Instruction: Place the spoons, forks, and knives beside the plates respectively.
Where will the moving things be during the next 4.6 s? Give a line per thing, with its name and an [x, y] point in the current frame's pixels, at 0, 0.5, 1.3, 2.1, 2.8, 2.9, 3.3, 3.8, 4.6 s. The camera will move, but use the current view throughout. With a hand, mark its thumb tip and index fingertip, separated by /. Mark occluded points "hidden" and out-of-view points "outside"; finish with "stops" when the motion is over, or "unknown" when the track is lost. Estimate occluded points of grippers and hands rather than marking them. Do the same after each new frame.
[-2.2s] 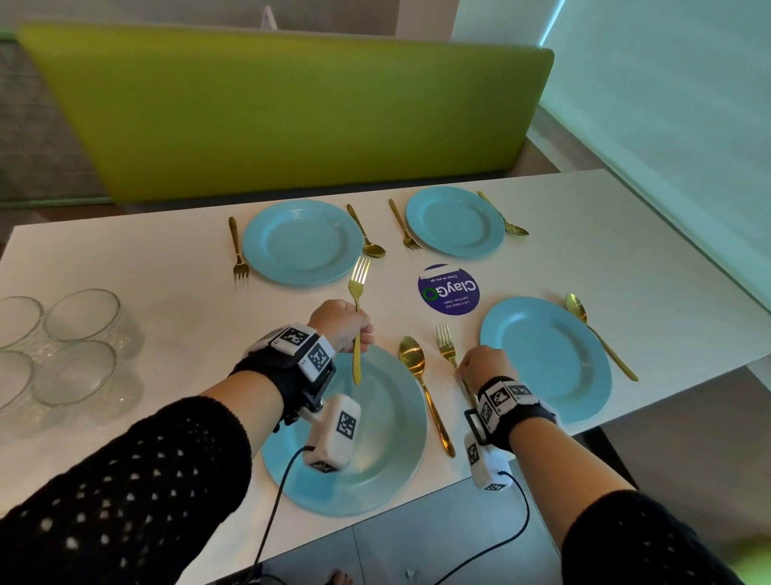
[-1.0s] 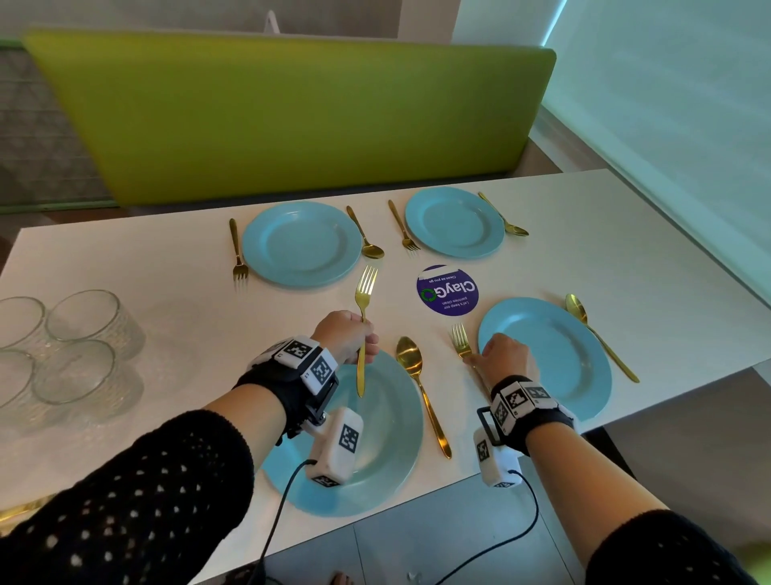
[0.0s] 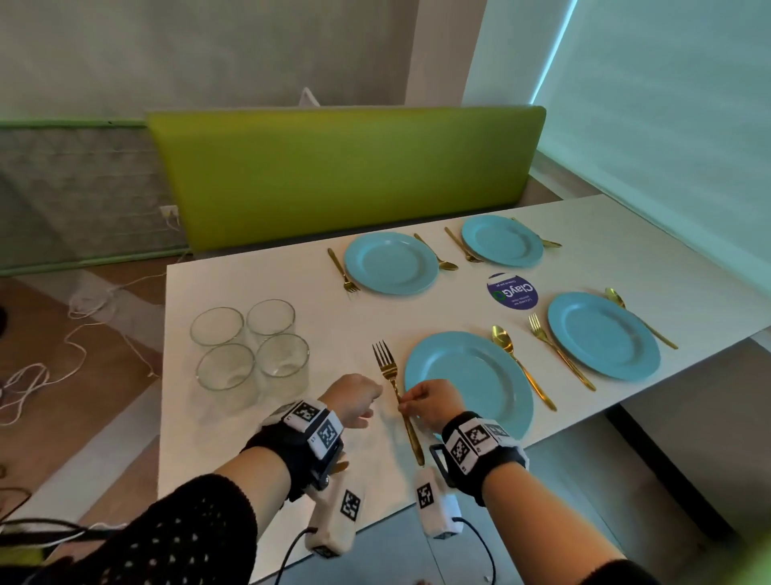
gold fork: [400, 400] [366, 421] [390, 412] [388, 412] [384, 413] [382, 412] [377, 406] stops
gold knife: [284, 465] [284, 465] [284, 465] [284, 465] [270, 477] [268, 480] [268, 470] [287, 440] [327, 407]
left hand: [379, 385]/[381, 390] [326, 411]/[332, 409] [306, 415]/[310, 413] [283, 448]/[278, 434] [251, 505]/[253, 450] [253, 505]/[250, 460] [255, 477]/[254, 465] [266, 443]/[280, 434] [337, 405]/[343, 397]
right hand: [397, 406]/[402, 405] [380, 424]/[389, 423] [400, 415]/[430, 403] [409, 415]/[411, 418] [400, 415]/[411, 417] [390, 414]/[403, 414] [368, 426]/[381, 424] [350, 448]/[360, 448] [340, 406]/[334, 418]

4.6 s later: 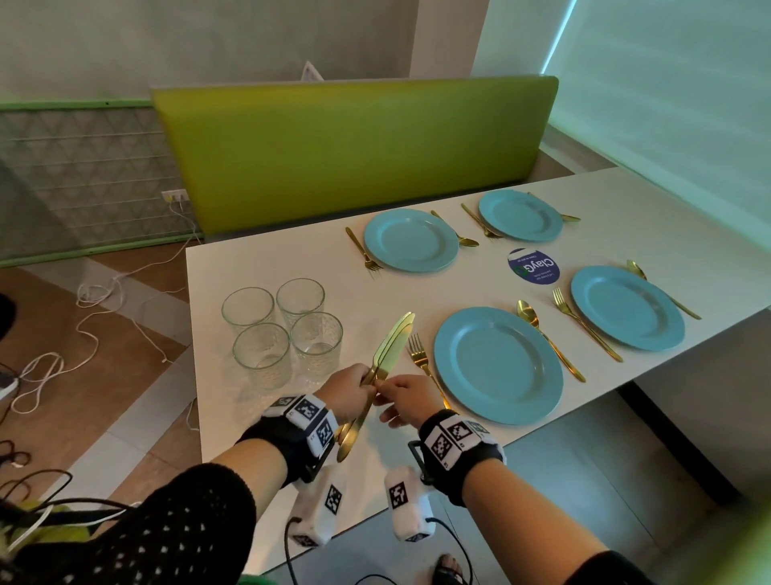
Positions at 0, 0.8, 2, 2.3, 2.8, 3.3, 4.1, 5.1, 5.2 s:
gold knife: hidden [408, 385] [420, 387] [422, 384] [422, 385] [422, 388] [424, 389] [441, 399] [441, 399]
gold knife: hidden hidden hidden hidden hidden hidden hidden [477, 324] [490, 312]
gold knife: [375, 380] [358, 352] [375, 354] [375, 355] [379, 354] [375, 357] [380, 355] [473, 313] [485, 302]
left hand: [374, 380]/[378, 373] [356, 359]/[361, 358] [375, 363]/[377, 363] [375, 364]/[376, 363] [377, 360]/[379, 355] [375, 365]/[376, 361] [379, 363]/[380, 358] [477, 327]/[480, 326] [482, 314]/[490, 314]
right hand: [377, 381]/[373, 393] [412, 382]/[412, 387] [428, 395]/[430, 400] [428, 393]/[430, 400] [431, 392]/[434, 395] [433, 395]/[437, 401] [432, 392]/[437, 400] [475, 317]/[477, 328] [489, 308]/[492, 316]

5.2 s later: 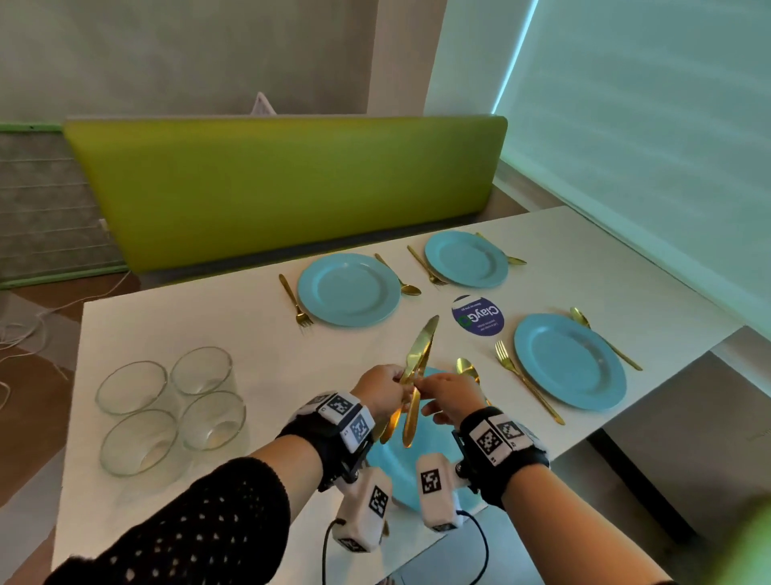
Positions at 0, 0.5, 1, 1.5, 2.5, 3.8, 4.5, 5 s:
gold knife: [417, 386] [499, 382] [500, 386] [501, 383] [497, 370] stops
gold knife: hidden hidden hidden hidden hidden [442, 254] [412, 250] [410, 246]
gold knife: [408, 378] [427, 331] [441, 331] [434, 331] [446, 330] [366, 272] [331, 273] [332, 274]
left hand: [408, 387]/[417, 388] [426, 338]/[436, 340] [442, 336]/[448, 338] [435, 337]/[442, 338] [447, 332]/[449, 333] [366, 279]/[371, 275] [330, 278]/[336, 274] [331, 280]/[338, 275]
right hand: [416, 380]/[418, 391] [503, 380]/[507, 389] [511, 381]/[513, 390] [512, 378]/[514, 386] [534, 352]/[536, 359] [440, 275]/[443, 278] [420, 266]/[424, 269] [422, 259]/[424, 266]

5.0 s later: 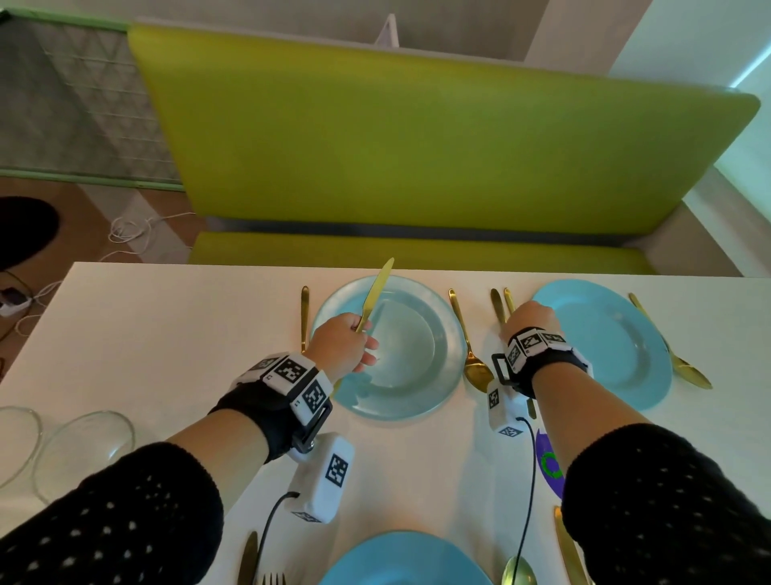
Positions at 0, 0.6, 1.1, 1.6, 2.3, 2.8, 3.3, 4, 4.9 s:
gold knife: [501, 318] [502, 317] [507, 343] stops
gold knife: [363, 321] [360, 327] [361, 329] [357, 337] [282, 462] [247, 414] [269, 362] [284, 325] [287, 355]
left hand: [358, 329]/[371, 325] [355, 334]/[369, 329] [356, 338]/[371, 333] [355, 345]/[366, 341] [267, 493]/[301, 404] [160, 342]/[166, 310] [121, 297]/[137, 290] [138, 289]/[153, 284] [47, 361]/[70, 341]
right hand: [521, 322]/[521, 330] [507, 325]/[520, 329] [473, 335]/[481, 336] [464, 332]/[481, 333] [269, 468]/[272, 459] [245, 401]/[251, 399] [279, 355]/[290, 358] [296, 322]/[301, 331] [217, 396]/[236, 389]

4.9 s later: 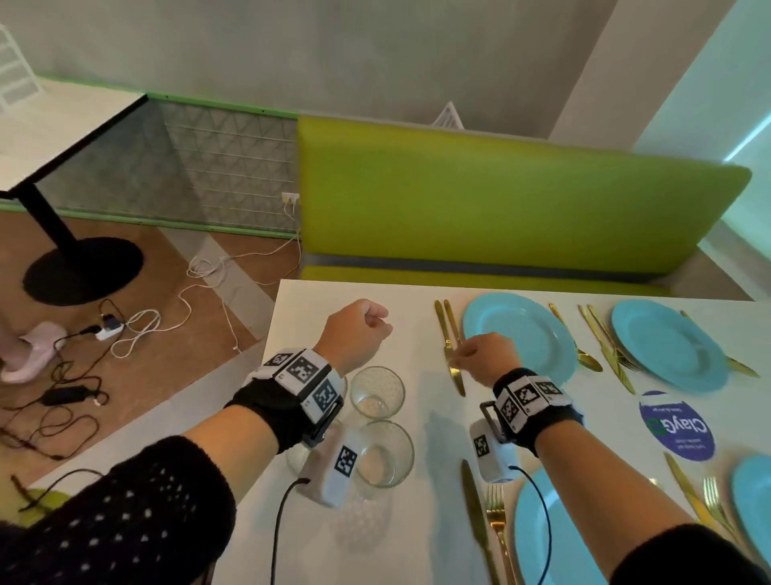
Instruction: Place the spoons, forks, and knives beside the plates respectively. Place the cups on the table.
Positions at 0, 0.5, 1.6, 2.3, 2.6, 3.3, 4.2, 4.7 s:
clear drinking glass: [381, 456] [381, 456] [473, 440] [744, 411] outside stops
clear drinking glass: [307, 456] [307, 456] [400, 460] [673, 364] [694, 352] [691, 371] [696, 410] [693, 416]
left hand: [388, 322]/[387, 313] [268, 448]/[267, 412] [414, 501]/[389, 429] [689, 400]/[643, 348] [720, 385]/[666, 340] [710, 401]/[663, 361] [707, 446]/[669, 396] [691, 437]/[633, 374]
right hand: [448, 358]/[451, 357] [398, 496]/[406, 430] [452, 473]/[479, 418] [718, 421]/[756, 405] [765, 417]/outside [767, 414]/outside [763, 431]/outside outside

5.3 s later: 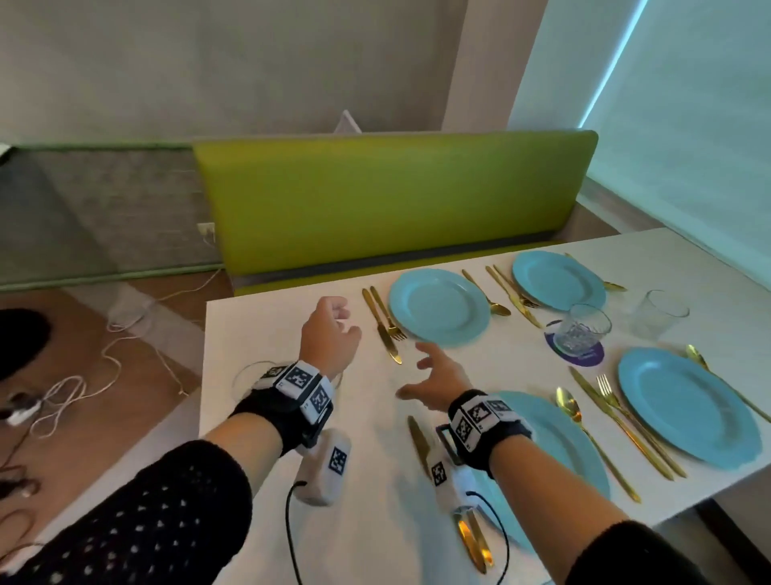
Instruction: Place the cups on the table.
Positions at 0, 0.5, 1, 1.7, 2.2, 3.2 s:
clear drinking glass: [319, 381] [319, 381] [318, 381] [475, 340] [533, 344] [533, 350]
clear drinking glass: [257, 384] [257, 384] [267, 391] [385, 354] [436, 355] [444, 368]
left hand: [356, 324]/[344, 301] [263, 436]/[215, 371] [282, 424]/[251, 377] [398, 385]/[376, 345] [450, 381]/[425, 343] [456, 395]/[432, 356]
right hand: [396, 391]/[416, 346] [313, 417]/[342, 363] [304, 412]/[332, 367] [456, 358]/[482, 337] [517, 358]/[545, 345] [519, 377]/[556, 349]

